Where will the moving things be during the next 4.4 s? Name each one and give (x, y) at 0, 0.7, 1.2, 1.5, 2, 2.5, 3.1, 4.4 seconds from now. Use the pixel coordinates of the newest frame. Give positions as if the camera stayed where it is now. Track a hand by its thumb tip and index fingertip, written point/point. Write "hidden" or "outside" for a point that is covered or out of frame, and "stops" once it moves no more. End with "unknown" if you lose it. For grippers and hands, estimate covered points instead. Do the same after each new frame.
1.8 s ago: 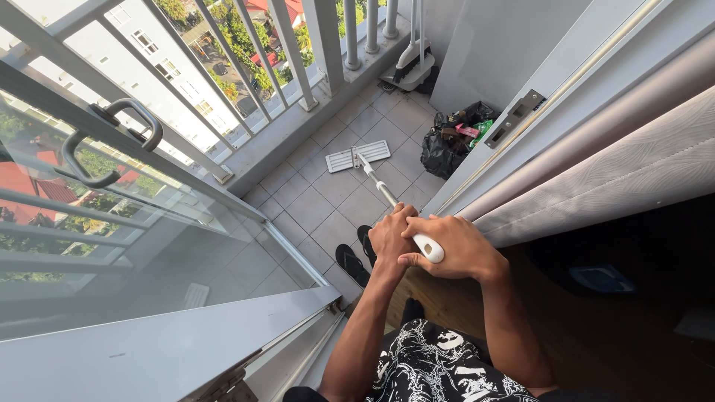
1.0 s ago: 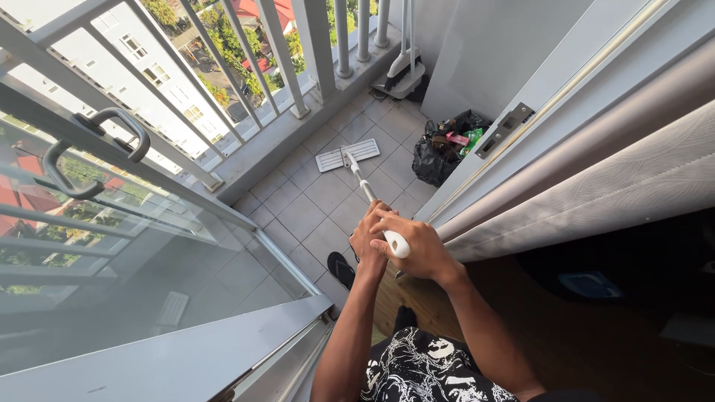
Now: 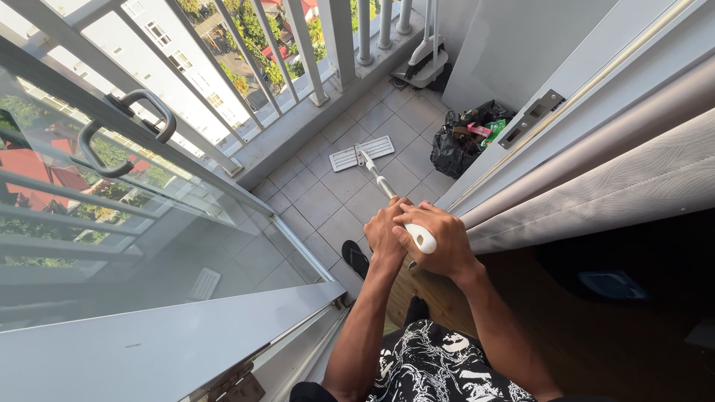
white flat mop with long handle: (382, 183) (372, 169) (373, 182) (371, 179) (367, 175) (360, 188) (354, 175) (352, 178)
left hand: (423, 209)/(411, 213) (404, 209)/(396, 209) (407, 214)/(403, 217) (403, 213)/(399, 213) (395, 213)/(395, 213) (389, 223)/(386, 220) (383, 214)/(383, 216) (379, 223)/(380, 219)
right hand: (394, 230)/(398, 221) (386, 240)/(384, 222) (394, 239)/(386, 219) (392, 237)/(384, 218) (390, 237)/(382, 216) (378, 253)/(371, 228) (377, 240)/(369, 219) (375, 255)/(365, 232)

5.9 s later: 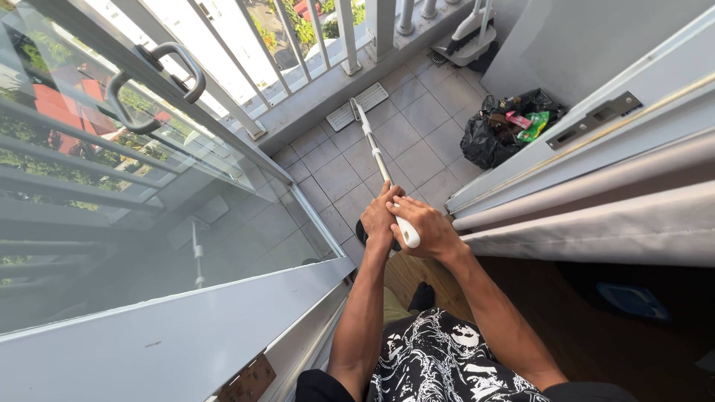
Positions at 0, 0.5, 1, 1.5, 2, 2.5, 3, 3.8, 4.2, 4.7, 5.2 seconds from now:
white flat mop with long handle: (377, 154) (386, 165) (378, 156) (375, 161) (391, 181) (389, 156) (391, 151) (417, 172) (416, 151) (421, 139) (417, 143)
left hand: (399, 201)/(401, 199) (415, 207)/(416, 203) (404, 198)/(402, 196) (414, 204)/(403, 206) (429, 210)/(410, 216) (423, 188)/(414, 192) (412, 196)/(413, 189) (448, 196)/(436, 203) (425, 194)/(413, 174) (433, 205)/(419, 171) (419, 208)/(423, 187)
right hand: (395, 227)/(390, 204) (406, 230)/(402, 203) (395, 226)/(389, 202) (380, 241)/(386, 238) (399, 232)/(404, 238) (401, 219)/(395, 214) (401, 223)/(396, 217) (427, 218)/(424, 221) (418, 213)/(411, 203) (420, 203)/(416, 180) (423, 212)/(420, 189)

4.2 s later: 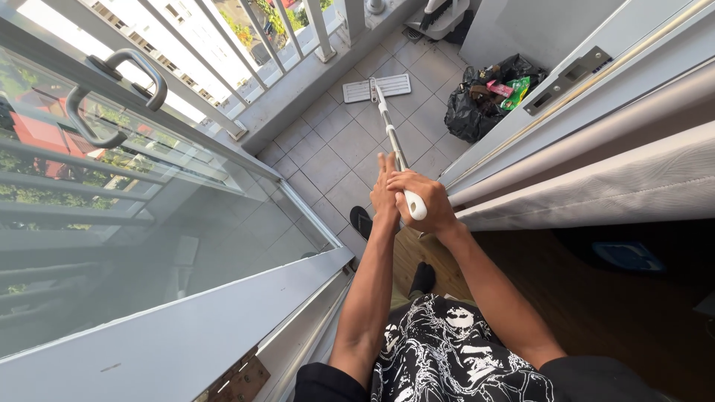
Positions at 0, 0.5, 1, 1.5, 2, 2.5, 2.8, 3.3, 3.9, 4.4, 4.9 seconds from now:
white flat mop with long handle: (391, 131) (396, 118) (393, 122) (395, 140) (393, 123) (395, 114) (396, 119) (393, 150) (393, 126) (391, 119) (391, 114)
left hand: (407, 173)/(393, 154) (417, 183)/(399, 151) (403, 189)/(404, 166) (411, 197)/(409, 176) (408, 186)/(407, 166) (413, 188)/(402, 161) (416, 188)/(391, 161) (427, 176)/(425, 160) (418, 188)/(407, 156) (417, 194)/(411, 149) (409, 183)/(410, 149)
right hand: (400, 194)/(391, 185) (402, 183)/(395, 161) (406, 192)/(400, 170) (408, 197)/(401, 173) (408, 193)/(402, 169) (412, 184)/(403, 161) (416, 182)/(409, 165) (406, 204)/(404, 188) (410, 195)/(407, 168) (407, 192)/(404, 161) (408, 179)/(410, 167)

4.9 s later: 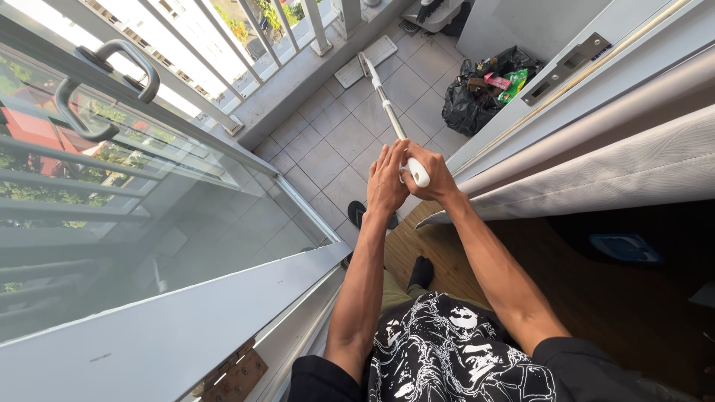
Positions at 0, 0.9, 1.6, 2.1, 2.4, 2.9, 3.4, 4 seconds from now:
white flat mop with long handle: (387, 105) (378, 144) (366, 124) (361, 131) (354, 144) (342, 138) (343, 141) (325, 148)
left hand: (405, 175)/(405, 140) (408, 160)/(400, 170) (396, 171)/(394, 154) (408, 167)/(397, 170) (409, 177)/(402, 170) (386, 168)/(382, 173) (388, 171)/(387, 179) (382, 166)/(376, 167)
right hand: (404, 171)/(406, 158) (392, 207)/(395, 197) (388, 184)/(390, 181) (384, 187)/(385, 185) (384, 177)/(381, 174) (374, 198)/(369, 192) (379, 201)/(376, 195) (336, 189)/(318, 188)

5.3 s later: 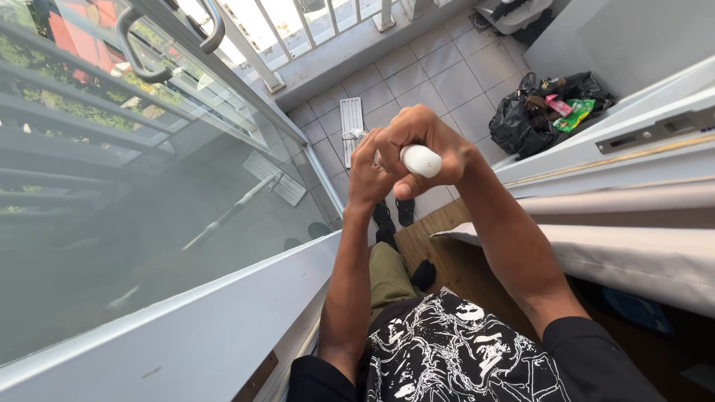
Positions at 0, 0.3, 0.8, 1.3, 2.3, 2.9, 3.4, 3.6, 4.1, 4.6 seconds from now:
white flat mop with long handle: (370, 143) (367, 117) (369, 94) (382, 96) outside outside outside outside (500, 4) (497, 12)
left hand: (409, 156)/(397, 141) (388, 122)/(384, 118) (393, 104)/(386, 108) (401, 111)/(400, 98) (443, 23)/(446, 19) (479, 20)/(477, 19) (485, 35)/(475, 31) (486, 44)/(471, 42) (496, 65)/(480, 71) (502, 45)/(494, 41)
right hand: (402, 196)/(419, 172) (400, 148)/(420, 134) (414, 92)/(447, 85) (532, 7)/(406, 57) outside (461, 4)/outside (483, 16)/(478, 27) (480, 26)/(473, 40) (538, 14)/(506, 47) outside/(540, 16)

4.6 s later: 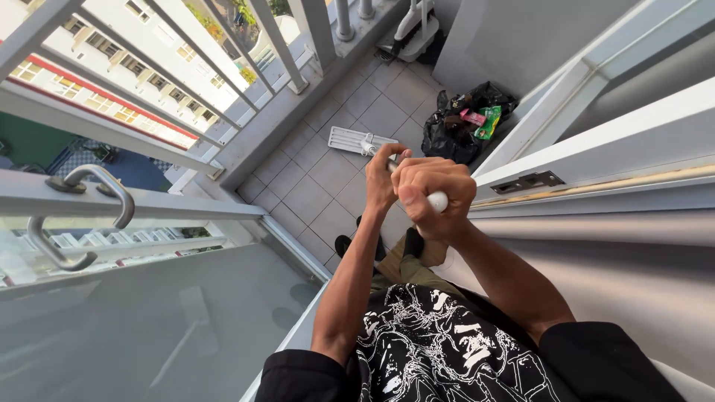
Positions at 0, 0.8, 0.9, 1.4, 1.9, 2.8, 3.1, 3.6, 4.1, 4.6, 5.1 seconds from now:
white flat mop with long handle: (391, 160) (258, 197) (250, 195) (232, 184) (237, 165) (305, 81) (343, 51) (367, 49) (381, 74) (401, 105) (393, 98)
left hand: (410, 154)/(402, 151) (283, 175)/(279, 169) (277, 172)/(273, 162) (263, 166)/(263, 165) (274, 152)/(280, 145) (330, 97)/(335, 89) (354, 79)/(357, 75) (373, 79)/(373, 80) (387, 108)/(387, 103) (424, 146)/(419, 123) (406, 145)/(407, 142)
right hand: (400, 188)/(421, 204) (244, 155)/(261, 170) (222, 155)/(242, 167) (206, 140)/(228, 154) (224, 127)/(200, 158) (297, 79)/(281, 105) (309, 91)/(302, 109) (340, 96)/(331, 106) (365, 143)/(373, 140) (413, 184)/(424, 178) (395, 173)/(400, 177)

